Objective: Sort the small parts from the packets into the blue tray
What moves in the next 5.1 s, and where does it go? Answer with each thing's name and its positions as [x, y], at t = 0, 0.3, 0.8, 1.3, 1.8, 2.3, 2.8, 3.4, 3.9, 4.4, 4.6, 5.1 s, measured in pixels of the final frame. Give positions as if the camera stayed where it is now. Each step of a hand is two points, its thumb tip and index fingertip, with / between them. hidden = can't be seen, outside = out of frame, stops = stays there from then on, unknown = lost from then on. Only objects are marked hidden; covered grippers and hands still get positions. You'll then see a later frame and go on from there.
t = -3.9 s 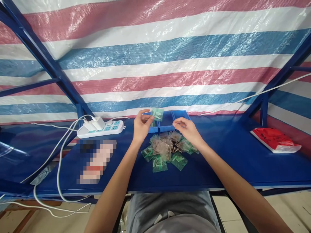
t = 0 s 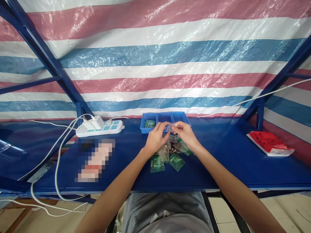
small clear packet: [170, 127] [170, 127] [169, 128] [168, 127] [170, 127] [173, 122] [176, 123] [180, 125] stops
small dark metal part: hidden hidden hidden hidden hidden hidden hidden hidden hidden [171, 143] [171, 135] [170, 133]
left hand: [168, 133]/[169, 125] [168, 131]/[169, 128] [166, 130]/[167, 129] [170, 134]/[169, 126] [165, 128]/[167, 127] [164, 128]/[166, 124] [163, 129]/[166, 126] [164, 132]/[167, 130] [166, 135]/[168, 134] [165, 135]/[168, 134] [167, 136]/[169, 135] [170, 135]/[169, 135]
right hand: [171, 127]/[173, 129] [171, 127]/[172, 126] [171, 130]/[169, 129] [171, 126]/[172, 131] [174, 124]/[172, 128] [175, 124]/[175, 126] [176, 130]/[175, 132] [174, 149]/[175, 151] [174, 150]/[175, 150] [174, 144]/[174, 147] [174, 137]/[173, 140] [173, 133]/[171, 133]

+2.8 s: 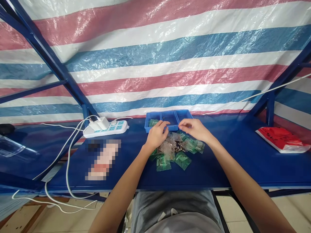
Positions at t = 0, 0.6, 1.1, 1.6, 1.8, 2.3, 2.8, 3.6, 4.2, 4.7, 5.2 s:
small dark metal part: hidden hidden hidden [176, 141] [176, 133] [175, 131] stops
left hand: [167, 128]/[170, 125] [169, 130]/[172, 128] [170, 133]/[173, 132] [170, 133]/[173, 132] [172, 134]/[174, 133] [175, 133]/[173, 133] stops
right hand: [181, 128]/[179, 130] [179, 148]/[181, 149] [179, 148]/[181, 148] [179, 142]/[180, 145] [179, 136]/[178, 138] [177, 131]/[176, 131] [174, 130]/[172, 130] [176, 130]/[173, 132] [173, 129]/[172, 132] [175, 128]/[176, 133] [175, 128]/[175, 133]

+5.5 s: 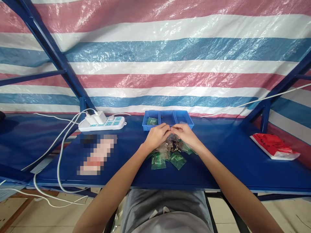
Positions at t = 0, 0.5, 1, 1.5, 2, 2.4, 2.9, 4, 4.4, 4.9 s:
small dark metal part: [171, 128] [172, 127] [169, 128] [171, 128] [170, 126] [169, 128] [169, 116] [165, 123] hidden hidden
left hand: [171, 130]/[169, 133] [170, 129]/[172, 128] [168, 125]/[171, 125] [171, 127]/[172, 126] [170, 124]/[169, 130] [168, 125]/[167, 131] [159, 118]/[163, 129] [167, 129]/[169, 130] [166, 129]/[168, 131] [171, 133]/[172, 130]
right hand: [171, 129]/[170, 133] [173, 127]/[173, 133] [171, 132]/[167, 133] [172, 130]/[170, 134] [170, 127]/[172, 126] [168, 128]/[170, 128] [170, 117]/[171, 112] [175, 140]/[171, 134] [175, 136]/[173, 139] [177, 129]/[174, 131]

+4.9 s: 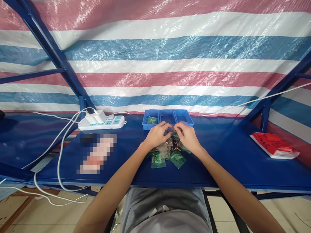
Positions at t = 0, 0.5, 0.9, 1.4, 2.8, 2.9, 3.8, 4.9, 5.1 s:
small clear packet: [172, 129] [172, 128] [172, 127] [172, 129] [176, 125] [177, 124] [183, 122] stops
left hand: [171, 133]/[172, 129] [170, 132]/[172, 125] [170, 128]/[170, 129] [174, 133]/[174, 126] [172, 129]/[172, 127] [172, 128]/[172, 126] [166, 129]/[171, 130] [114, 143]/[101, 135] [115, 142]/[103, 136]
right hand: [177, 128]/[174, 130] [176, 126]/[176, 128] [176, 128]/[173, 127] [175, 127]/[175, 131] [175, 125]/[178, 133] [176, 124]/[177, 132] [183, 123]/[181, 119] [178, 128]/[175, 129] [178, 128]/[175, 130]

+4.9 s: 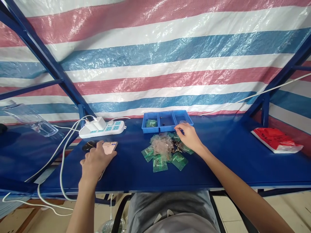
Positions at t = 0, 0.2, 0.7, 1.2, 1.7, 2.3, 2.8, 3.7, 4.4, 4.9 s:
green packet: hidden hidden hidden hidden [175, 135] [175, 135] [176, 135] [173, 130] [168, 129] [171, 127]
left hand: [115, 149]/[102, 142] [116, 148]/[104, 143] [171, 133]/[172, 131] [161, 130]/[165, 130] [148, 134]/[151, 133] [146, 137]/[149, 135] [160, 133]/[162, 125] [169, 135]/[172, 124] [167, 131]/[166, 125] [167, 131]/[170, 125]
right hand: [178, 130]/[175, 131] [178, 130]/[175, 132] [178, 135]/[179, 132] [177, 136]/[179, 131] [177, 136]/[180, 132] [177, 137]/[179, 131] [178, 135]/[179, 129] [173, 125]/[174, 123] [170, 128]/[174, 132] [175, 123]/[171, 124]

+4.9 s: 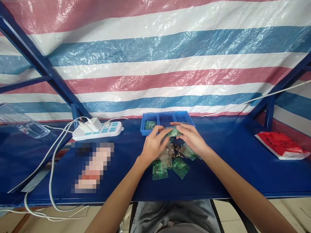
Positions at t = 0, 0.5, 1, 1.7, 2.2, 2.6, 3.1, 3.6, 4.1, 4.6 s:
green packet: [173, 132] [167, 129] [167, 132] [166, 127] [151, 123] stops
small dark metal part: hidden hidden hidden hidden hidden hidden hidden hidden [172, 145] [171, 137]
left hand: [168, 137]/[172, 130] [167, 135]/[165, 123] [166, 135]/[167, 127] [163, 134]/[164, 123] [147, 125]/[148, 121] [156, 132]/[160, 129] [163, 138]/[165, 136] [162, 136]/[165, 136] [164, 138]/[167, 138] [171, 141]/[170, 140]
right hand: [177, 128]/[172, 129] [176, 131]/[171, 129] [170, 135]/[170, 133] [171, 134]/[168, 132] [171, 136]/[169, 138] [172, 139]/[170, 141] [173, 145]/[175, 147] [175, 145]/[175, 148] [175, 145]/[175, 148] [172, 136]/[171, 138]

